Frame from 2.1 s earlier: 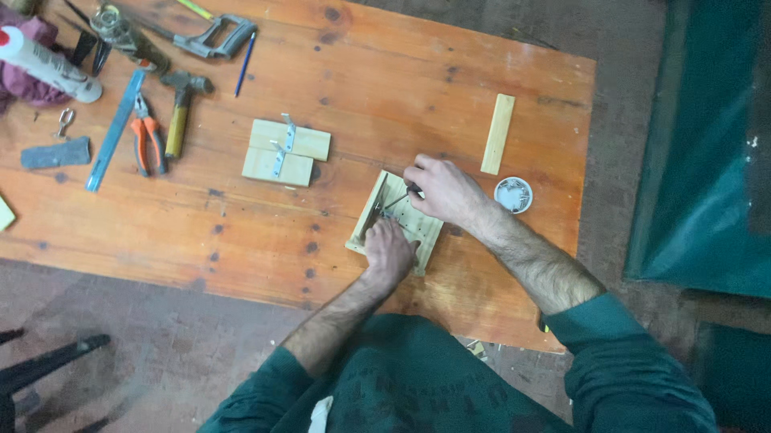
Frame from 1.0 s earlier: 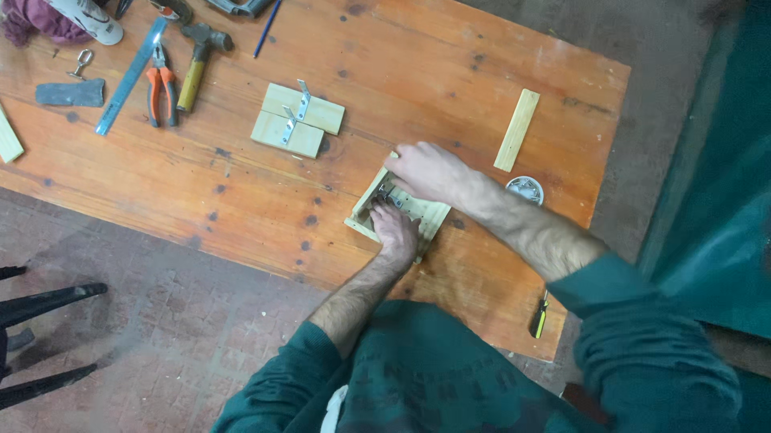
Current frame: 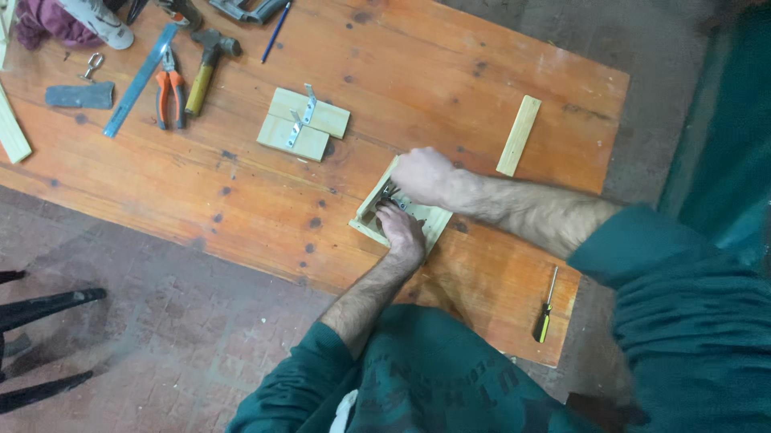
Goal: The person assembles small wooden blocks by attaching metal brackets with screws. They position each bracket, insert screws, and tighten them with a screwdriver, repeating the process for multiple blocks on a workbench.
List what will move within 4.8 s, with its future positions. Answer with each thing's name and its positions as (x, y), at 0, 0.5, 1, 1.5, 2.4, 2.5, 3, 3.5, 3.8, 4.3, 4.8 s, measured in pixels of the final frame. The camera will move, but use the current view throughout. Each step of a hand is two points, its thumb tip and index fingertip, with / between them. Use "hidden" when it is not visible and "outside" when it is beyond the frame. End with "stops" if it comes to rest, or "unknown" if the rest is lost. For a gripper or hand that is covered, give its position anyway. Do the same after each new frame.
right hand: (405, 181)/(410, 184) (403, 171)/(407, 167) (411, 183)/(404, 176) (404, 175)/(402, 170) (391, 171)/(389, 172) (394, 174)/(391, 175) (396, 177)/(391, 174) (396, 168)/(400, 173) (389, 165)/(393, 169) stops

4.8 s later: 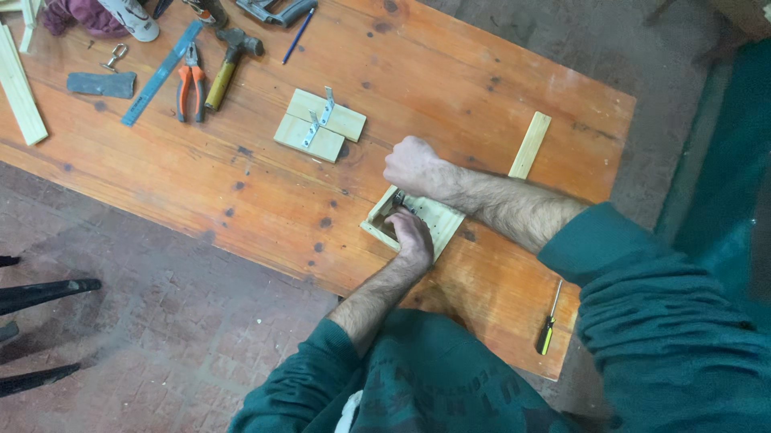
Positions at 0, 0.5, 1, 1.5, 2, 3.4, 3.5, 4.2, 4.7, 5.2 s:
black-handled screwdriver: (400, 195) (399, 195) (401, 194) (402, 194) (398, 195) (402, 197) (404, 196) (410, 193) (421, 191) (416, 197)
left hand: (428, 230)/(405, 216) (425, 229)/(407, 221) (427, 230)/(406, 224) (427, 230)/(405, 224) (425, 233)/(405, 229) (416, 226)/(405, 227) (415, 226)/(404, 224) (417, 225)/(407, 217) (417, 229)/(413, 233) (389, 195)/(386, 198)
right hand: (403, 172)/(404, 176) (403, 174)/(406, 178) (407, 177)/(408, 179) (411, 179)/(412, 180) (404, 176)/(408, 185) (408, 176)/(411, 183) (415, 182)/(416, 183) (419, 179)/(420, 176) (429, 182)/(431, 188) (427, 199)/(432, 196)

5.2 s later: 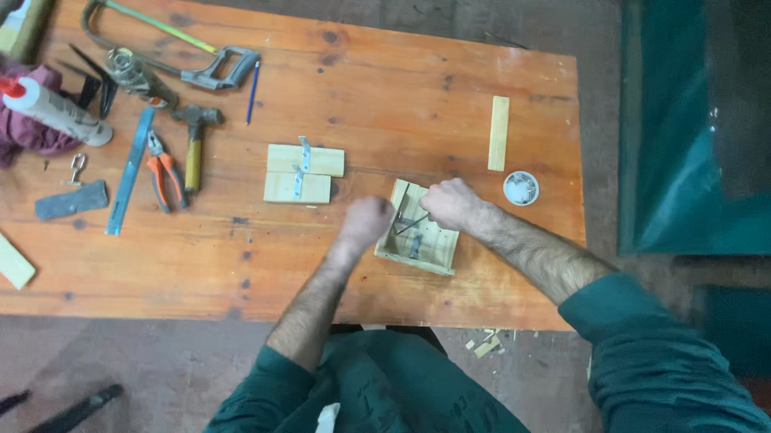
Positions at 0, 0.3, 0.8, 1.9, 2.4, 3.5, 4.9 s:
black-handled screwdriver: (422, 218) (427, 214) (423, 217) (423, 217) (416, 216) (436, 216) (415, 198)
wooden block with metal bracket: (298, 188) (298, 188) (298, 188) (298, 188) (298, 188) (298, 188) (361, 185)
left hand: (392, 221)/(389, 223) (398, 214)/(387, 205) (393, 212)/(387, 202) (395, 213)/(387, 201) (397, 212)/(390, 200) (352, 193)/(352, 198) (332, 176)/(325, 174)
right hand: (432, 216)/(437, 212) (437, 219)/(442, 213) (429, 221)/(437, 218) (430, 219)/(435, 217) (425, 222)/(430, 222) (439, 221)/(452, 218) (398, 217)/(402, 213)

